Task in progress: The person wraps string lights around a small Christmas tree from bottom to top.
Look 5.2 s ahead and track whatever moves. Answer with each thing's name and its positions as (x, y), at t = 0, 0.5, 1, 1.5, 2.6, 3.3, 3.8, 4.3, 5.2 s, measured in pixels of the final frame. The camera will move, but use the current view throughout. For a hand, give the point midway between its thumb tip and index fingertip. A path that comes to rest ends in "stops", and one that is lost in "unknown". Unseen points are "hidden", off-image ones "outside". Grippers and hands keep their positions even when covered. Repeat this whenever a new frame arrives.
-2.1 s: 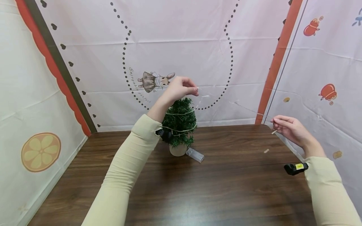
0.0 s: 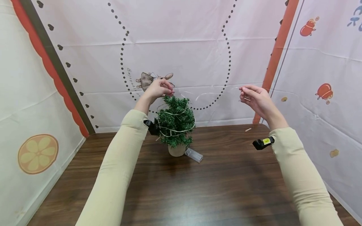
white string lights: (186, 110) (184, 112) (183, 112) (182, 112) (181, 116) (184, 118) (186, 118) stops
left hand: (170, 90) (164, 93) (159, 94) (155, 98) (153, 105) (158, 97) (182, 96) (209, 104) (215, 109)
right hand: (240, 89) (235, 85) (230, 85) (229, 87) (226, 111) (225, 117) (224, 112) stops

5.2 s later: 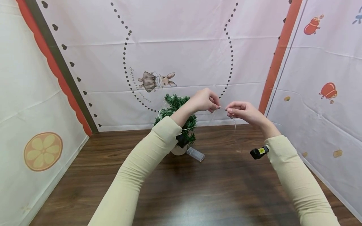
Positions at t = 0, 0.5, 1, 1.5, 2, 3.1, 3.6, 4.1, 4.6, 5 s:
white string lights: (189, 118) (186, 117) (187, 115) (187, 114) (185, 111) (183, 112) stops
left hand: (217, 108) (208, 101) (195, 89) (186, 88) (174, 89) (162, 94) (160, 101) (160, 97) (159, 101) (161, 104)
right hand: (225, 111) (229, 113) (238, 112) (235, 109) (221, 104) (205, 102) (200, 105) (200, 97) (202, 108) (205, 110)

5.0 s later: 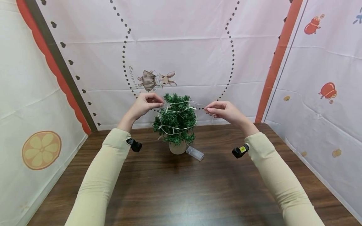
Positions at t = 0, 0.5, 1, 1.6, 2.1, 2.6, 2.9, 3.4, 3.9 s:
left hand: (160, 103) (162, 103) (162, 106) (163, 113) stops
right hand: (204, 109) (204, 110) (199, 110) (196, 108) (192, 113) (190, 115) stops

